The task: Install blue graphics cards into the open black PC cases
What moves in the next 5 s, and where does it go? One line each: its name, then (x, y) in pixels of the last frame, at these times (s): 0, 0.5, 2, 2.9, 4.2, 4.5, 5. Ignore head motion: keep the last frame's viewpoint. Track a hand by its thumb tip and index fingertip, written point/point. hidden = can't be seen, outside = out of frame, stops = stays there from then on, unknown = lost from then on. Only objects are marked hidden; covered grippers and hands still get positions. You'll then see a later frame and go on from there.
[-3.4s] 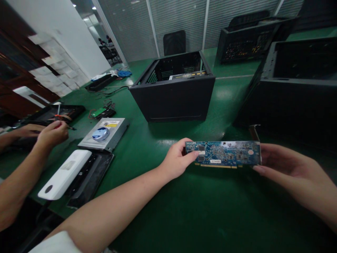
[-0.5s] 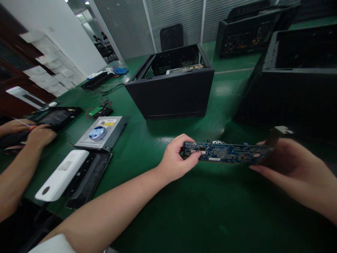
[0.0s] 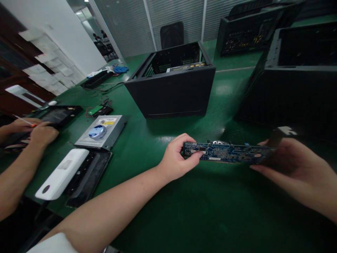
left hand: (201, 153)/(196, 150) (204, 152)/(195, 151) (204, 148)/(194, 150) (203, 147)/(193, 148) (207, 152)/(195, 145) (208, 157)/(195, 142) (206, 156)/(194, 143)
right hand: (253, 169)/(257, 150) (253, 170)/(255, 150) (252, 169)/(252, 149) (254, 161)/(251, 149) (252, 161)/(254, 154) (253, 163)/(255, 155) (253, 165)/(255, 156)

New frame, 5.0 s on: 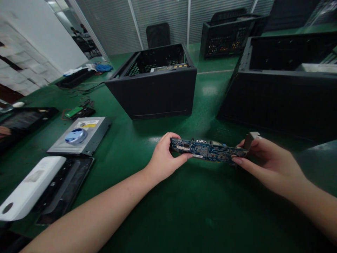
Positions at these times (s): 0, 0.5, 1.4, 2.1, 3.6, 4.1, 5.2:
blue graphics card: (207, 150) (205, 156) (205, 154) (211, 147) (216, 148) (216, 149) (214, 143)
left hand: (192, 155)/(181, 143) (195, 153)/(179, 143) (191, 149)/(181, 144) (185, 144)/(186, 138) (185, 152)/(191, 135) (186, 153)/(191, 137) (181, 147)/(191, 136)
right hand: (233, 160)/(235, 152) (231, 171)/(233, 162) (233, 158)/(228, 154) (237, 149)/(235, 144) (242, 144)/(239, 141) (242, 146)/(240, 141) (239, 145)/(239, 135)

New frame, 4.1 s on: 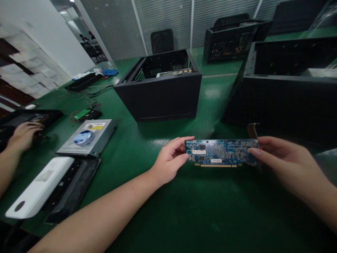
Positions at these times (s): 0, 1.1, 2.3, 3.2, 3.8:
blue graphics card: (221, 153) (219, 147) (213, 146) (213, 148) (208, 162)
left hand: (191, 156)/(196, 140) (186, 150)/(197, 139) (184, 139)/(183, 132) (183, 135)/(182, 129) (186, 144)/(183, 127)
right hand: (248, 150)/(246, 145) (245, 149)/(245, 139) (243, 154)/(239, 152) (243, 167)/(238, 159) (238, 187)/(225, 159)

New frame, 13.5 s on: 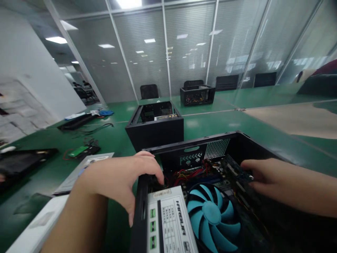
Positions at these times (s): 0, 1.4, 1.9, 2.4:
blue graphics card: (240, 179) hidden hidden (317, 140)
open black PC case with teal fan: (221, 200) (240, 159) (246, 138) (246, 128)
left hand: (129, 247)/(156, 189) (223, 158)/(204, 145) (253, 131)/(229, 125) (254, 122)/(230, 114)

